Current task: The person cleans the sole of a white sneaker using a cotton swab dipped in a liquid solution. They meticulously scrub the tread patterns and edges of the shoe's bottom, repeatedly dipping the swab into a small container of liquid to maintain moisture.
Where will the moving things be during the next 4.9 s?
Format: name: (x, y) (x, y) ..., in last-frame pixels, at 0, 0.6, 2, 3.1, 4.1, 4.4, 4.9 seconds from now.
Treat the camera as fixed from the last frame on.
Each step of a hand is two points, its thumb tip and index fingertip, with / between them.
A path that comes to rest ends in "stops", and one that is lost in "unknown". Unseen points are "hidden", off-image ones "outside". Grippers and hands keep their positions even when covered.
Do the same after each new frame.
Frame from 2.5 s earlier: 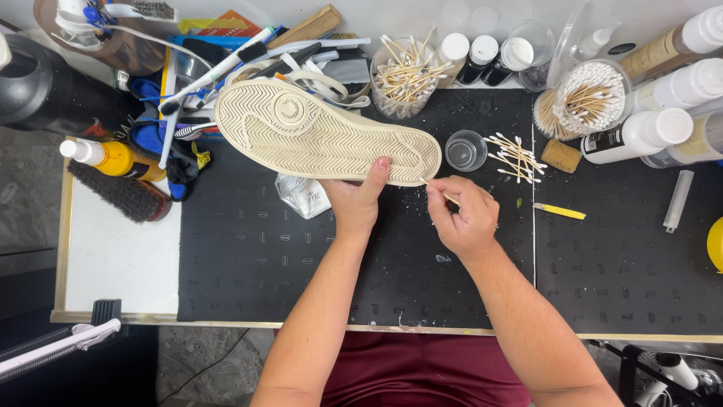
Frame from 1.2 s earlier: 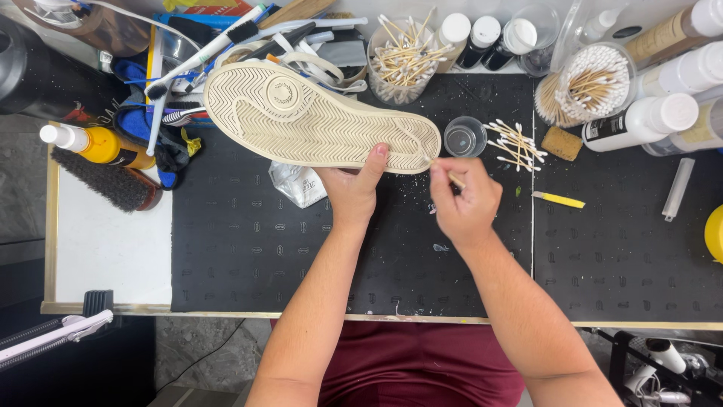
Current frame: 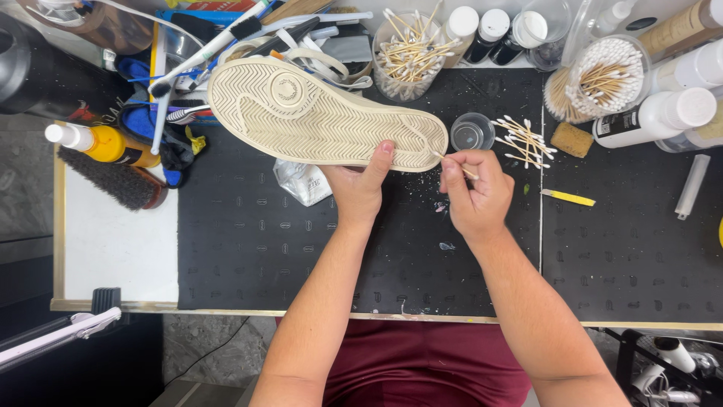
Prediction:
wooden cotton swab: (456, 166) (458, 163) (450, 175) (487, 143) (456, 163) (454, 166) (452, 170)
right hand: (447, 161)/(452, 162) (448, 157)/(455, 159) (442, 163)/(448, 169) (473, 137)/(483, 140) (446, 159)/(451, 159) (442, 161)/(447, 163) (440, 162)/(447, 168)

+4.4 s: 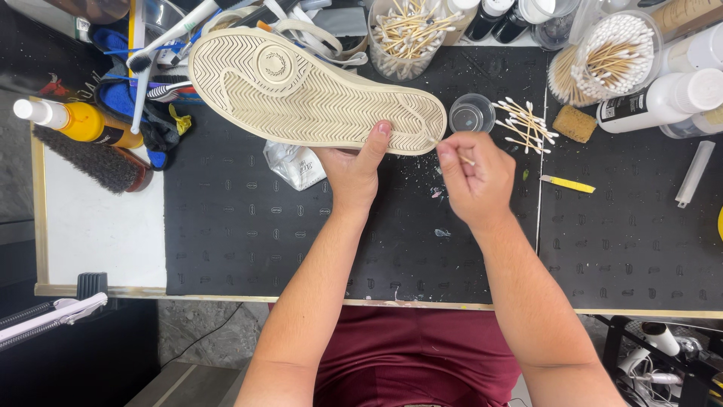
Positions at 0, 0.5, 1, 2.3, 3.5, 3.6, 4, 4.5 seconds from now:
wooden cotton swab: (454, 151) (452, 155) (454, 157) (441, 163) (493, 134) (500, 122) (488, 124) (487, 121)
left hand: (383, 126)/(343, 103) (384, 126)/(343, 103) (384, 127)/(342, 103) (384, 125)/(344, 102) (378, 129)/(345, 103) (372, 131)/(339, 105) (359, 135)/(326, 108) (371, 133)/(344, 107)
right hand: (442, 146)/(447, 148) (440, 147)/(447, 153) (438, 149)/(446, 155) (436, 148)/(445, 157) (484, 128)/(487, 131) (493, 119)/(495, 122) (480, 122)/(483, 120) (480, 117)/(484, 118)

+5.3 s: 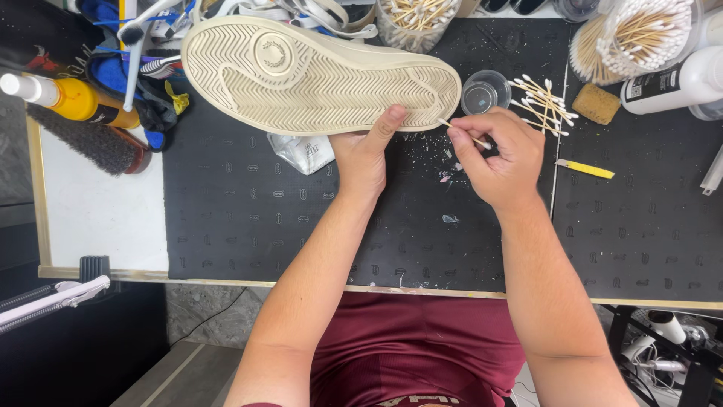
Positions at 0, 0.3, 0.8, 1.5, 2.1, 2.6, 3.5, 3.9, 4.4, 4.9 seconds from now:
wooden cotton swab: (464, 133) (466, 128) (463, 130) (461, 135) (464, 130) (467, 134) (505, 100) (467, 129) stops
right hand: (453, 128)/(459, 122) (458, 121)/(463, 123) (453, 125)/(452, 128) (455, 125)/(449, 128) (452, 125)/(450, 131) (456, 126)/(457, 129) (496, 99)/(498, 91) (465, 127)/(466, 114) (463, 123)/(466, 120) (456, 125)/(463, 124)

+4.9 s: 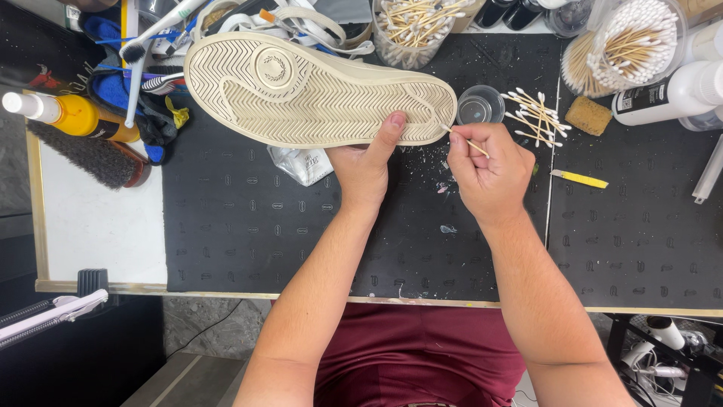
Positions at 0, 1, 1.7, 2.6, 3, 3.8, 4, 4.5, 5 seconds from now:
wooden cotton swab: (467, 141) (465, 145) (456, 158) (485, 111) hidden hidden hidden hidden hidden
wooden cotton swab: hidden hidden hidden hidden hidden (540, 139) (516, 121) (498, 100) (465, 145)
left hand: (399, 118)/(381, 100) (400, 120)/(382, 102) (398, 119)/(384, 102) (401, 119)/(380, 100) (396, 120)/(376, 100) (395, 122)/(366, 98) (395, 123)/(373, 99) (395, 120)/(373, 98) (400, 122)/(379, 101)
right hand: (452, 136)/(458, 135) (448, 136)/(454, 138) (446, 143)/(450, 147) (476, 99)/(480, 106) (481, 25)/(503, 2) (540, 146)/(546, 142) (508, 123)/(518, 128) (504, 106)/(506, 108) (463, 139)/(464, 136)

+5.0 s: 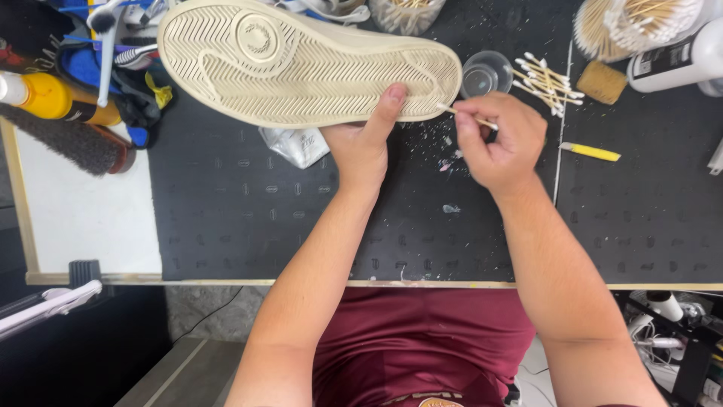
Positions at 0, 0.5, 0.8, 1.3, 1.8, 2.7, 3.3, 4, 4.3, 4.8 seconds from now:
wooden cotton swab: (467, 116) (467, 116) (467, 114) (509, 82) (496, 85) (501, 84) (466, 110) stops
right hand: (464, 111)/(465, 107) (453, 109)/(464, 106) (454, 107)/(465, 107) (500, 84)/(503, 85) (494, 84)/(490, 81) (495, 81)/(495, 75) (454, 107)/(457, 99) (457, 104)/(461, 100) stops

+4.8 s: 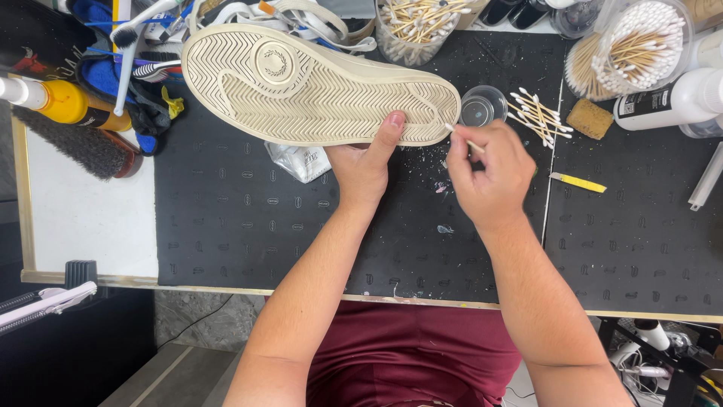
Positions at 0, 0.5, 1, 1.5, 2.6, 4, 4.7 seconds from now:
wooden cotton swab: (467, 139) (463, 141) (466, 140) (463, 145) (460, 140) (454, 147) (499, 115)
right hand: (458, 134)/(462, 130) (452, 134)/(457, 131) (458, 132)/(461, 129) (454, 136)/(455, 134) (449, 136)/(454, 132) (444, 141)/(451, 138) (494, 115)/(492, 116)

